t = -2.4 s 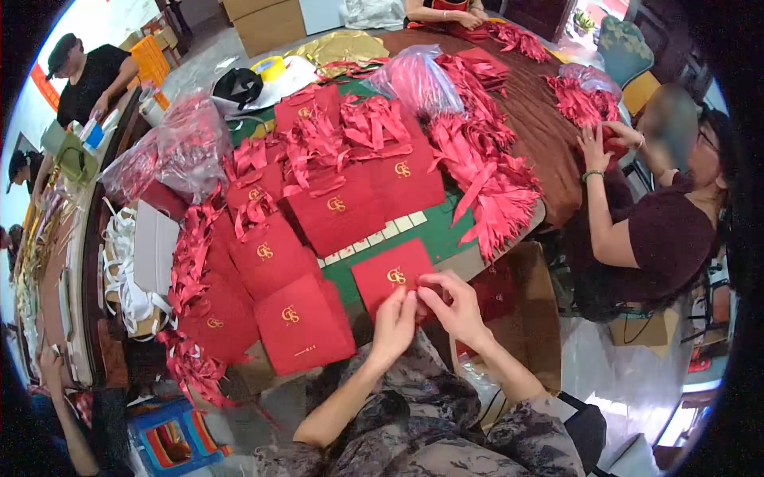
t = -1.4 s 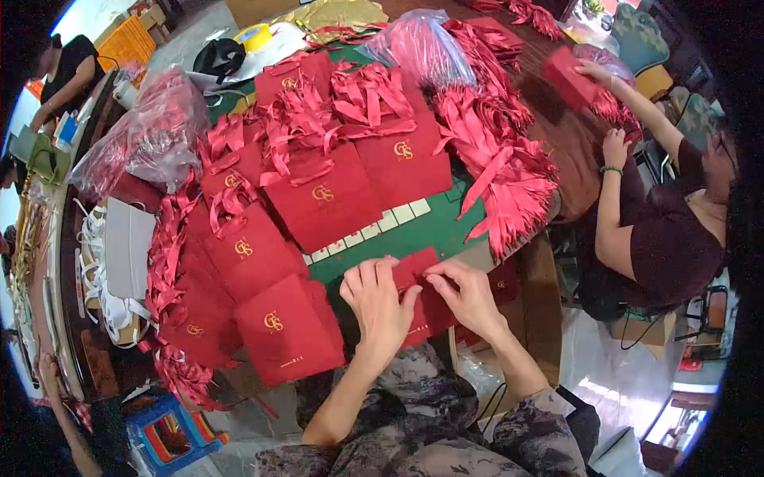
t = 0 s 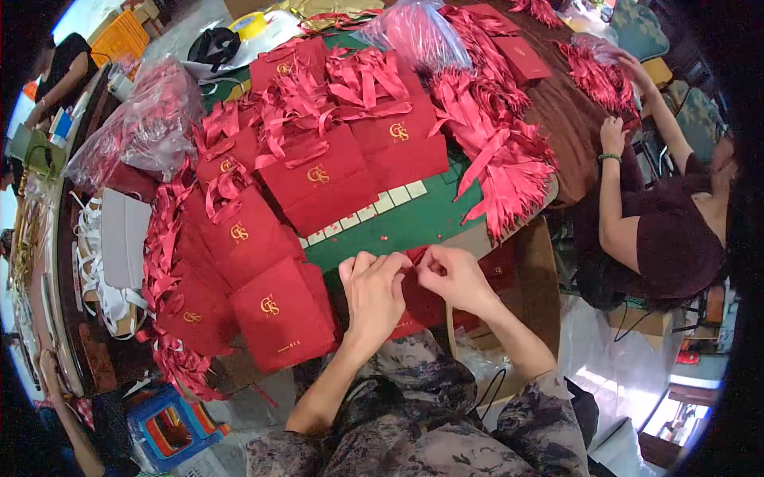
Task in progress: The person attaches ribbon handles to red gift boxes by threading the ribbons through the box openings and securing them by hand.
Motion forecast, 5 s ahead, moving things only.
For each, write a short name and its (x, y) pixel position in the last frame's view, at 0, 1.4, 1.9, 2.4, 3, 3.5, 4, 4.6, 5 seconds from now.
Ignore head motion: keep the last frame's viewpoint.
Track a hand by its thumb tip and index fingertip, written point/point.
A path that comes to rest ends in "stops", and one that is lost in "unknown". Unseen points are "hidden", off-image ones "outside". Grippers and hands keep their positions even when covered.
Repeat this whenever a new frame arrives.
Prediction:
red paper gift bag with gold logo: (412, 298) (412, 297) (414, 293) (404, 285) (381, 289) (387, 286) (400, 291) (412, 280) (418, 271)
red satin ribbon: (418, 267) (425, 265) (428, 268) (448, 291) (424, 290) (409, 260) (416, 253) (423, 249) (417, 239)
left hand: (399, 275)/(405, 265) (408, 269)/(412, 262) (409, 261)/(399, 253) (392, 249)/(383, 240) (443, 310)/(445, 303) (352, 276)/(342, 249) (370, 280)/(367, 269) (385, 277)/(384, 272) (380, 275)/(383, 266)
right hand: (420, 275)/(427, 268) (420, 252)/(418, 252) (436, 216)/(439, 208) (470, 322)/(478, 317) (462, 327)/(470, 313) (411, 289)/(409, 280) (404, 278)/(407, 271) (399, 283)/(408, 277) (402, 278)/(409, 265)

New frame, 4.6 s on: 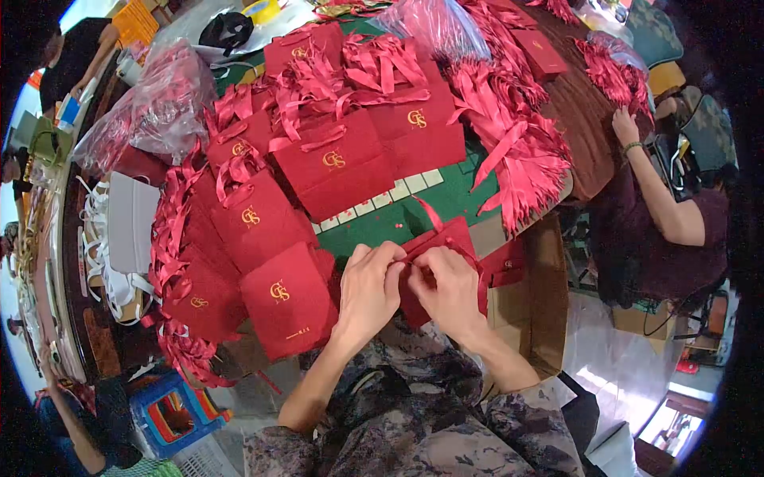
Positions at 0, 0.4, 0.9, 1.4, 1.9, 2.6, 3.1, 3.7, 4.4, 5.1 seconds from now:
red paper gift bag with gold logo: (427, 270) (433, 260) (435, 282) (438, 289) (430, 283) (431, 287) (432, 274) (432, 290) (442, 272) (409, 269)
red satin ribbon: (439, 238) (434, 228) (457, 216) (451, 294) (436, 267) (446, 278) (464, 265) (462, 212) (398, 213) (398, 213)
red satin ribbon: hidden hidden hidden hidden hidden hidden hidden (521, 156) (521, 156) (505, 149)
left hand: (400, 265)/(400, 260) (395, 263)/(398, 254) (413, 271)/(415, 261) (407, 266)/(418, 258) (389, 245)/(384, 235) (416, 229)/(409, 230) (423, 232)/(404, 217) (420, 301)/(406, 280) (458, 341)/(446, 270) (426, 286)/(412, 243)
right hand: (413, 272)/(423, 266) (417, 267)/(425, 254) (442, 245)/(445, 236) (422, 253)/(421, 251) (432, 202)/(443, 202) (429, 223)/(423, 217) (445, 212)/(440, 212) (464, 184)/(467, 178) (455, 236)/(444, 220) (488, 184)/(483, 174)

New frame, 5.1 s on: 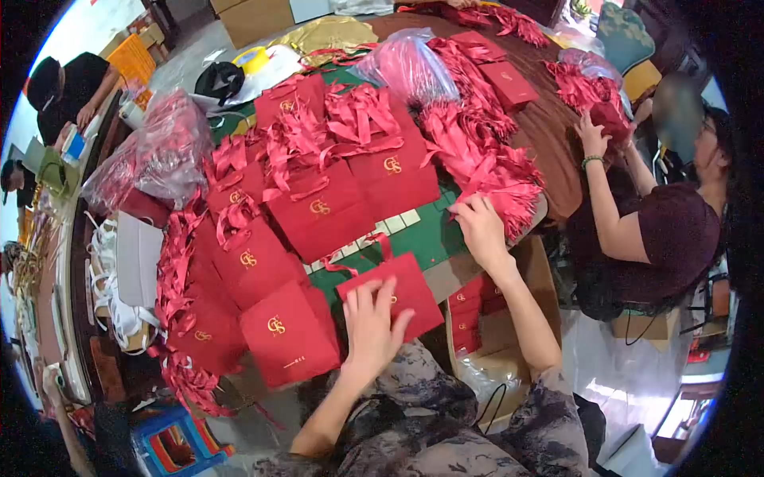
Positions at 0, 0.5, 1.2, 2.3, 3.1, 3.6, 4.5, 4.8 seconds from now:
red paper gift bag with gold logo: (392, 301) (402, 307) (403, 310) (408, 309) (408, 312) (410, 307) (384, 308) (377, 304)
red satin ribbon: (473, 185) (469, 221) (457, 239) (459, 237) (443, 281) (413, 265) (440, 274) (452, 259)
left hand: (408, 315)/(392, 277) (395, 290)/(383, 268) (396, 289)/(393, 272) (398, 288)/(394, 276) (407, 289)/(410, 286) (399, 280)/(393, 276) (411, 275)/(404, 253) (425, 274)/(430, 263)
right hand: (462, 218)/(456, 210) (434, 271)/(432, 263) (414, 285)/(415, 277) (410, 283)/(413, 276) (413, 277)/(412, 272) (405, 250)/(408, 248) (458, 276)/(462, 271) (471, 257)/(468, 250)

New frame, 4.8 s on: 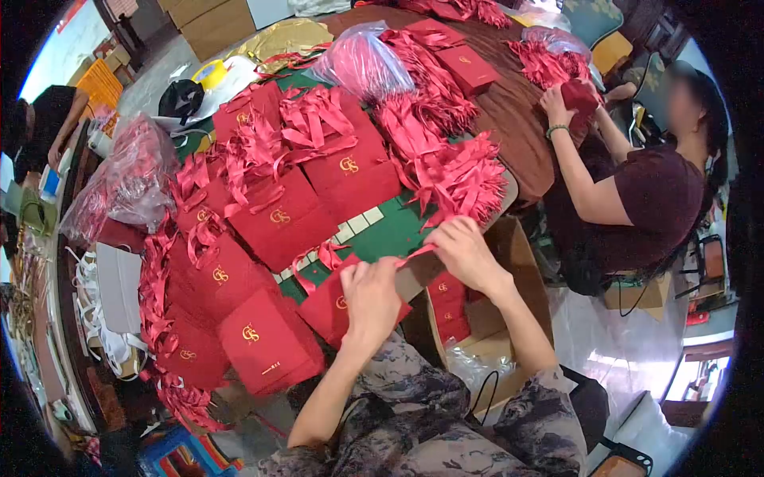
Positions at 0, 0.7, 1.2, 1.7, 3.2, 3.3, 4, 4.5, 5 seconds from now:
red paper gift bag with gold logo: (346, 306) (344, 307) (338, 307) (348, 305) (393, 305) (393, 306) (392, 295) stops
red satin ribbon: (413, 255) (419, 238) (422, 252) (384, 299) (382, 292) stops
left hand: (390, 272)/(395, 260) (413, 276)/(403, 248) (409, 270)/(407, 261) (349, 309)/(342, 296) (351, 304)/(350, 298) (351, 304)/(352, 299) (355, 308)/(356, 300) stops
right hand: (438, 249)/(434, 243) (429, 233)/(430, 217) (447, 237)/(444, 230) (422, 299)/(412, 290) (372, 313)/(376, 309) (372, 314)/(378, 311) (369, 313)/(380, 312) (377, 317)/(385, 316) (375, 317)/(381, 313)

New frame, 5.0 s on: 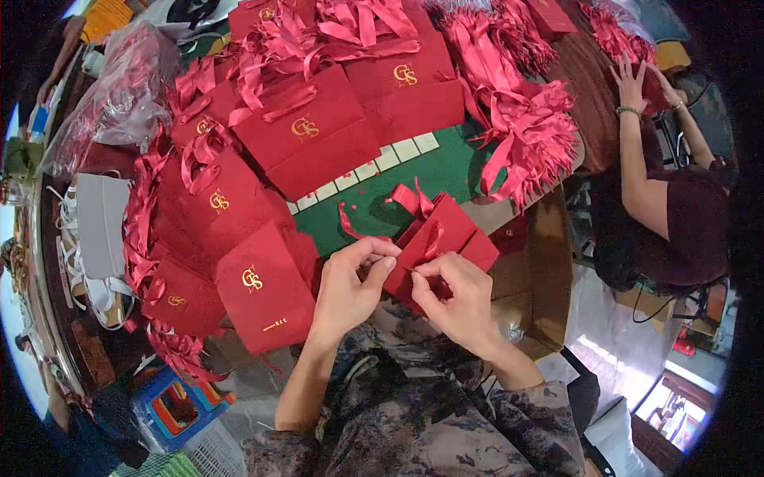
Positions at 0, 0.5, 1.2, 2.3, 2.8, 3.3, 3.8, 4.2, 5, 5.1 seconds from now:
red paper gift bag with gold logo: (439, 250) (442, 247) (442, 248) (446, 246) (452, 243) (434, 275) stops
red satin ribbon: (432, 242) (432, 237) (431, 238) (432, 242) (437, 237) (428, 273) (423, 286) (424, 283) (412, 259) (412, 259)
left hand: (387, 261)/(391, 252) (390, 257)/(394, 250) (393, 261)/(396, 245) (397, 263)/(396, 257) (403, 259)/(402, 255) (402, 259)/(400, 252) (406, 265)/(391, 235) (405, 269)/(391, 251) (378, 245)/(371, 220) (383, 236)/(382, 214)
right hand: (417, 277)/(425, 273) (411, 272)/(419, 268) (422, 261)/(430, 259) (414, 272)/(427, 270) (412, 271)/(424, 267) (431, 262)/(429, 243) (425, 259)/(435, 250) (433, 250)/(439, 243) (479, 191)/(480, 186) (482, 208)/(490, 203)

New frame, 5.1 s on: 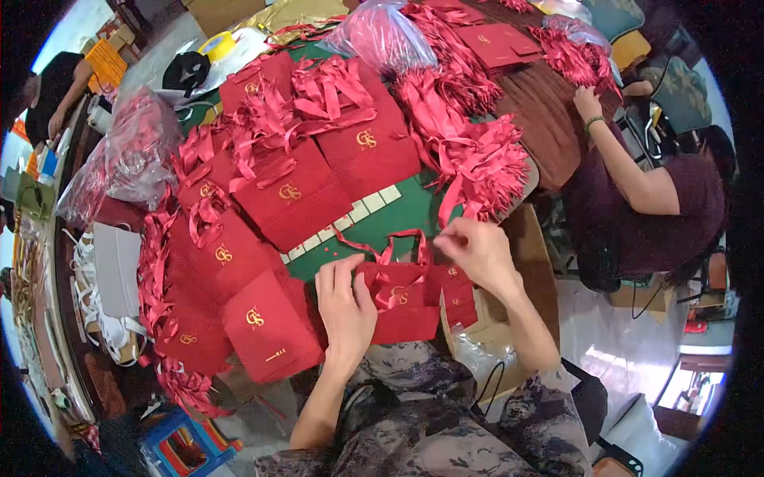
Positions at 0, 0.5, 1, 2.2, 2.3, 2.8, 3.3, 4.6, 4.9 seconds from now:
red paper gift bag with gold logo: (400, 303) (402, 305) (408, 302) (410, 314) (405, 313) (210, 257) (225, 255) (230, 260) (230, 260)
red paper gift bag with gold logo: (263, 324) (263, 324) (263, 324) (263, 324) (263, 324) (263, 324) (263, 324) (353, 297) (363, 286)
red satin ribbon: (384, 290) (402, 281) (405, 271) (419, 241) (420, 251) (168, 252) (168, 252) hidden hidden
left hand: (358, 274)/(354, 256) (390, 252)/(379, 249) (397, 258)/(391, 254) (387, 326)/(376, 300) (374, 326)/(362, 298) (198, 275)/(183, 258) (219, 278)/(181, 261) (350, 315)/(329, 284) (384, 323)/(372, 285)
right hand: (439, 241)/(447, 236) (428, 247)/(437, 245) (413, 252)/(408, 242) (433, 199)/(432, 196) (440, 202)/(436, 191) (431, 258)/(426, 250) (330, 332)/(337, 318) (397, 306)/(409, 298) (445, 258)/(458, 243)

